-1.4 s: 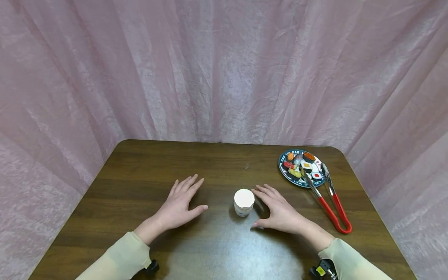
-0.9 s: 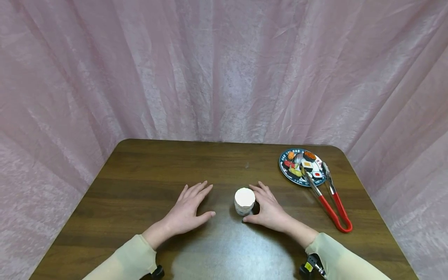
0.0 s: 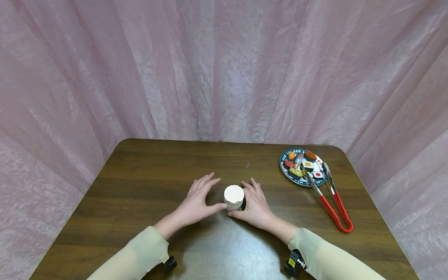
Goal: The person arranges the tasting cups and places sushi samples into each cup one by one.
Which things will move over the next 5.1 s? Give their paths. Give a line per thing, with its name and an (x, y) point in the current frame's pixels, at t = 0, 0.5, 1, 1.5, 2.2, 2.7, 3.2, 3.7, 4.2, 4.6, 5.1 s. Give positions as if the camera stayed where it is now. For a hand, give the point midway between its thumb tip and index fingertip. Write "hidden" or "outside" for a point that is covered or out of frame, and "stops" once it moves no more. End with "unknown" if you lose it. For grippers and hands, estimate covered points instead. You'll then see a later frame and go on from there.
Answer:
green patterned paper cup: (234, 196) (234, 196) (234, 196) (234, 196) (234, 196) (234, 195) (234, 195) (234, 194) (234, 194) (231, 184) (215, 165)
left hand: (221, 191) (230, 194) unknown

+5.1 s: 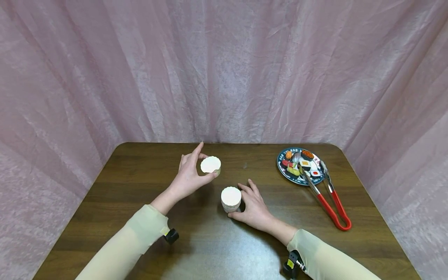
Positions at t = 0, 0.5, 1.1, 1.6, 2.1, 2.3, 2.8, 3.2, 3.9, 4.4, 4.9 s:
green patterned paper cup: (211, 166) (207, 156) (217, 155) (216, 155) (193, 149) (175, 149) (161, 154) stops
left hand: (208, 157) (203, 148) (211, 148) (211, 148) (186, 143) (167, 144) (153, 148) (155, 149) (160, 139) (185, 143) (205, 152)

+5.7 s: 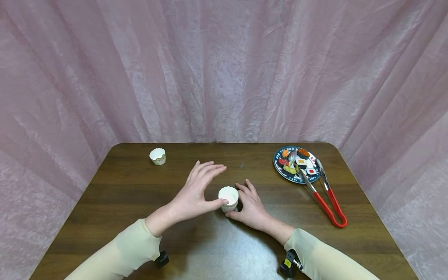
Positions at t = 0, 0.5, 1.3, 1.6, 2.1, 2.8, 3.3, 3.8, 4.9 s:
pale pink patterned paper cup: (228, 197) (228, 197) (228, 197) (228, 197) (229, 196) (228, 193) (219, 184) (200, 170) (180, 150)
left hand: (224, 183) (225, 193) (227, 191) (226, 190) (227, 189) (226, 185) (217, 175) (197, 163) (176, 143)

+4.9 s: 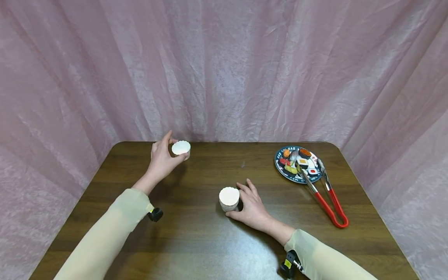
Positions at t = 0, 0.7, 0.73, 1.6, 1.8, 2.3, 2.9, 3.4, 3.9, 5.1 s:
left hand: (177, 142) (180, 143) (181, 143) (181, 143) (180, 143) (183, 142) (197, 150) (215, 174) (227, 194) (228, 196)

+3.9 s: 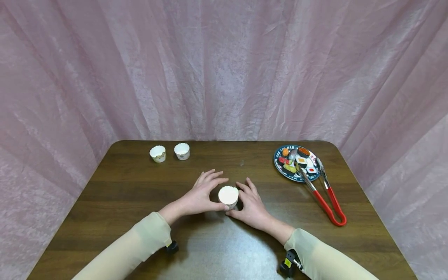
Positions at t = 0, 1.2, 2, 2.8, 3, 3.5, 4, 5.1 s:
orange patterned paper cup: (228, 197) (228, 196) (228, 192) (225, 180) (222, 174) (218, 165) (209, 148) (209, 148)
left hand: (226, 192) (227, 195) (228, 190) (224, 180) (222, 174) (218, 165) (209, 148) (207, 148)

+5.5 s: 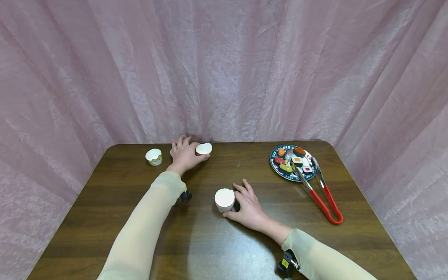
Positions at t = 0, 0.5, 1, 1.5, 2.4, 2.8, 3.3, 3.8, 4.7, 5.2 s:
left hand: (202, 150) (201, 152) (200, 149) (199, 142) (210, 153) (214, 166) (218, 184) (225, 196) (225, 200) (229, 199)

